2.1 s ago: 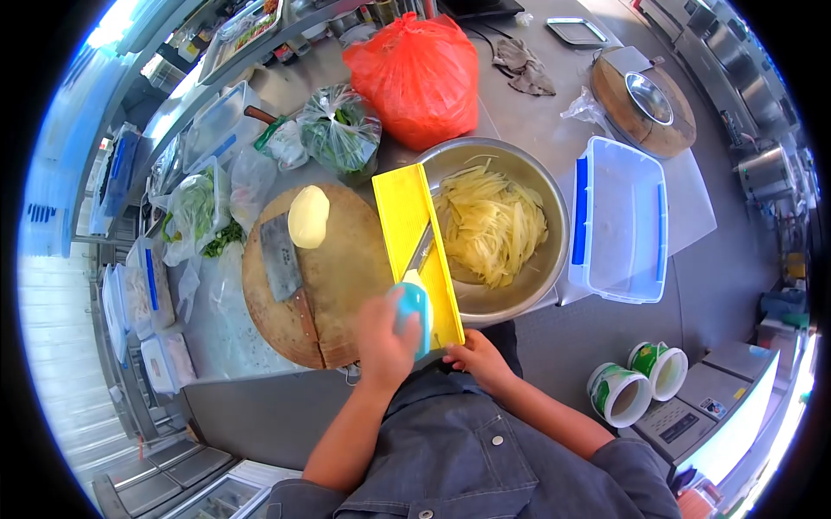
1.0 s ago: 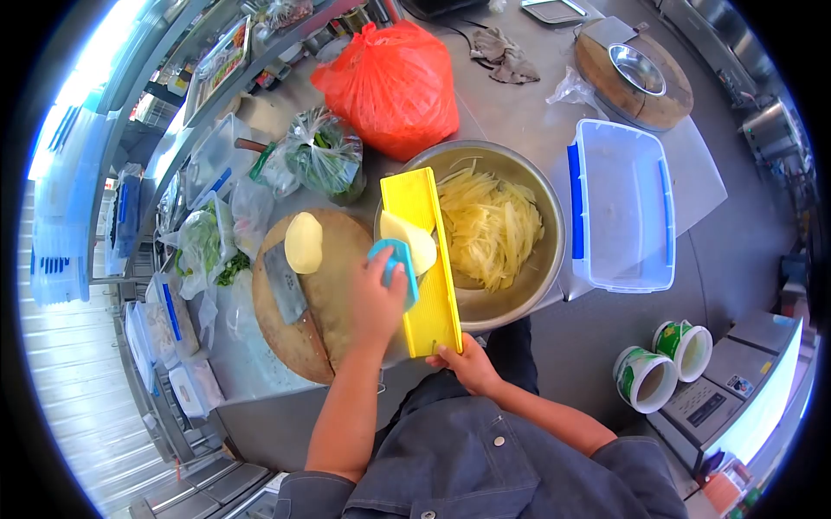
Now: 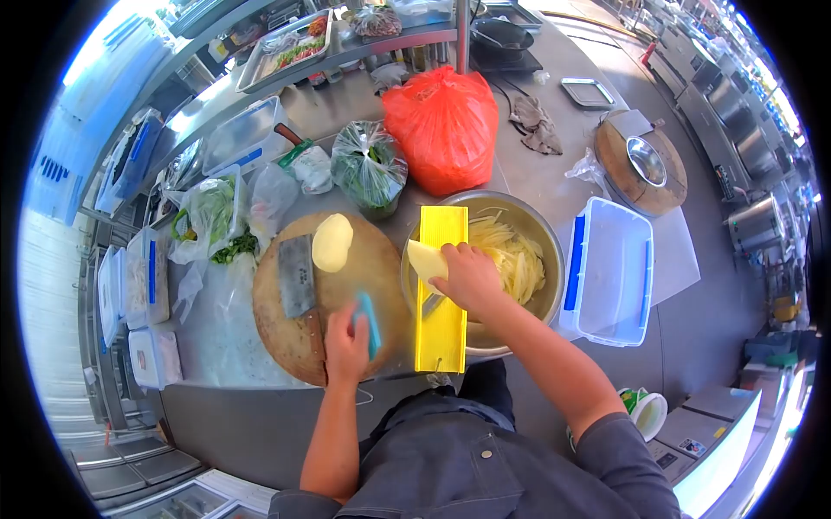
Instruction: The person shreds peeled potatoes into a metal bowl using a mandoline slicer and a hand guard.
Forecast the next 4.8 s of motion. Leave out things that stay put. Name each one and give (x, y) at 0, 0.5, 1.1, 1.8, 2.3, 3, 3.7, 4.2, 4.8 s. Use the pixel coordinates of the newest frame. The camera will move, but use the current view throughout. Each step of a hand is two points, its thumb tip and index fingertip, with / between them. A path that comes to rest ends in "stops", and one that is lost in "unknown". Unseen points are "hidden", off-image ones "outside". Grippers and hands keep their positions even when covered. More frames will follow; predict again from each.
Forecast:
blue hand guard: (367, 324) (363, 328) (364, 329) (349, 315) (349, 315) (349, 315) (353, 311) (338, 307) (361, 310)
large peeled potato: (427, 261) (424, 258) (429, 262) (500, 261) (512, 275) (563, 276) (552, 287) (537, 292) (524, 302)
left hand: (364, 319)/(358, 304) (359, 323)/(355, 307) (361, 325)/(358, 308) (402, 306)/(391, 279) (479, 278)/(484, 269) (520, 270)/(514, 269) (361, 326)/(346, 296) (342, 315)/(314, 278) (313, 305)/(348, 281)
right hand: (434, 284)/(445, 255) (422, 276)/(435, 256) (429, 284)/(446, 240) (531, 259)/(476, 249) (541, 282)/(501, 263) (590, 282)/(561, 265) (574, 295)/(545, 275) (559, 300)/(535, 284) (541, 316)/(517, 293)

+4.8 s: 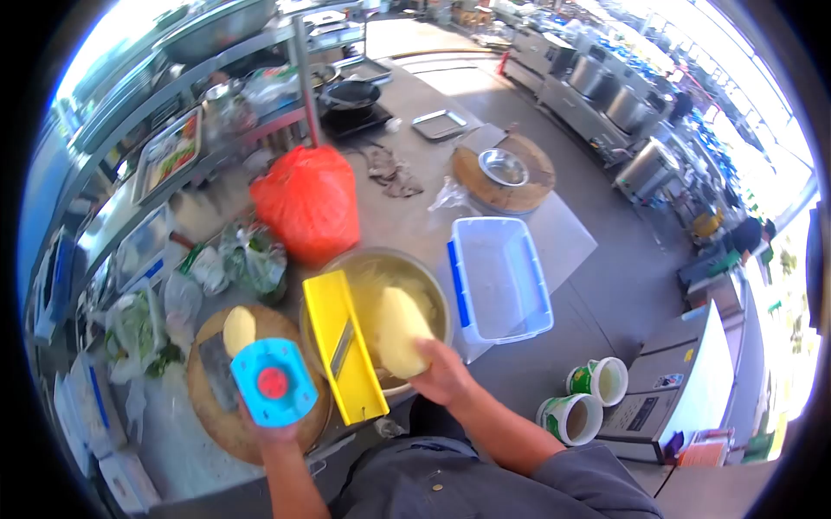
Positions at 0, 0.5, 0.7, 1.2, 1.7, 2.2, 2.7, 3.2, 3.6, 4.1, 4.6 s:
blue hand guard: (274, 383) (310, 376) (323, 382) (318, 395) (336, 382) (337, 315) (338, 350) (340, 320) (346, 340) (335, 299) (338, 312)
large peeled potato: (403, 333) (370, 347) (364, 353) (339, 386) (347, 378) (334, 300) (341, 337) (338, 308) (343, 327) (334, 286) (333, 297)
left hand: (234, 388)/(255, 361) (291, 372)/(287, 342) (315, 382)/(298, 352) (307, 385)/(311, 367) (339, 381)/(331, 367) (344, 314)/(338, 300) (348, 352)/(343, 337) (347, 320)/(342, 308) (354, 342)/(348, 327) (343, 310)/(334, 297) (345, 316)/(337, 305)
right hand: (417, 340)/(393, 328) (376, 348)/(361, 337) (366, 359)/(351, 345) (349, 386)/(337, 374) (369, 413)/(369, 414) (367, 410)/(364, 408) (365, 412)/(362, 409) (368, 409)/(366, 406) stops

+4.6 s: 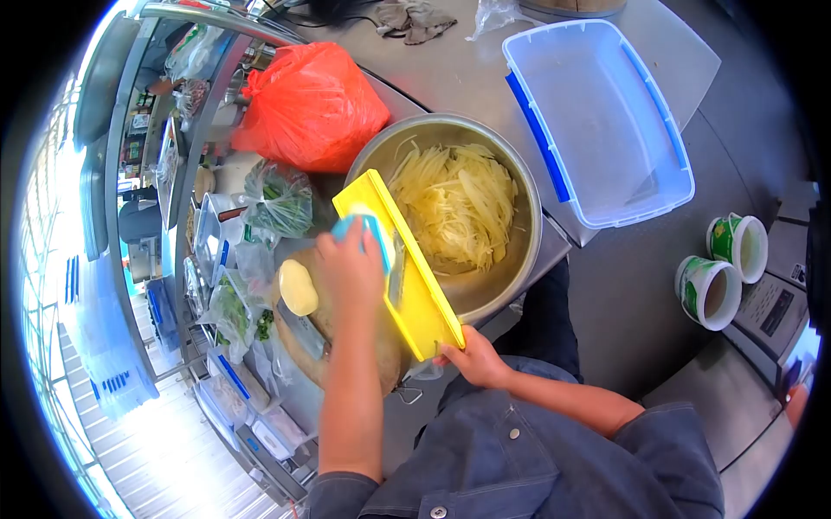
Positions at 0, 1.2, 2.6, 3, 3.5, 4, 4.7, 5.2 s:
yellow mandoline slicer: (403, 267) (397, 271) (393, 264) (391, 262) (390, 262) (390, 265) (385, 270) (389, 276)
blue hand guard: (365, 240) (354, 226) (384, 310) (406, 329) (361, 344) (347, 344) stops
large peeled potato: (365, 214) (356, 201) (399, 301) (419, 316) (413, 325) (413, 322) (416, 316) (381, 331)
left hand: (370, 245)/(360, 232) (360, 230)/(349, 218) (381, 305)/(369, 288) (406, 325)/(395, 309) (349, 336)/(344, 319) (416, 344)/(386, 324) (426, 339)/(393, 327) (360, 347)/(373, 322)

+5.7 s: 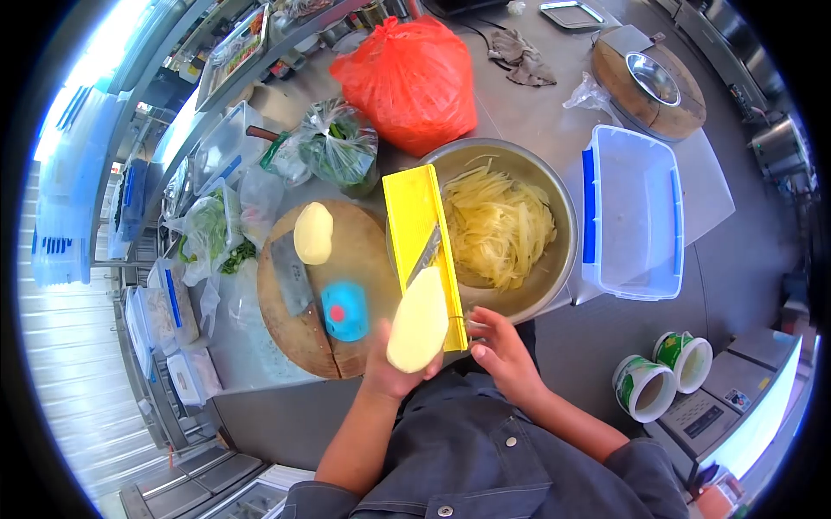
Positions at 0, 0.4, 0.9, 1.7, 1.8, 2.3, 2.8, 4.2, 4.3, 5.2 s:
blue hand guard: (344, 311) (343, 306) (371, 321) (397, 339) (418, 350) (392, 325) (415, 316) (391, 313) (400, 312) (420, 296)
large peeled potato: (418, 322) (476, 312) (473, 303) (456, 314) (448, 321) (414, 315) (412, 281) (410, 302) (418, 300) (427, 261)
left hand: (375, 318)/(437, 310) (357, 315)/(336, 297) (329, 321)/(345, 301) (373, 350)/(368, 306) (402, 367)/(381, 320) (375, 317)/(382, 294) (419, 319)/(412, 297) (387, 305)/(384, 288) (402, 308)/(395, 289) (439, 295)/(433, 274)
right hand: (473, 343)/(478, 311) (481, 309)/(457, 307) (491, 297)/(467, 287) (470, 310)/(446, 297) (460, 318)/(436, 305) (453, 329)/(442, 313) (443, 336)/(440, 336) (469, 340)/(464, 344) (462, 330)/(453, 337) (443, 342)/(442, 339)

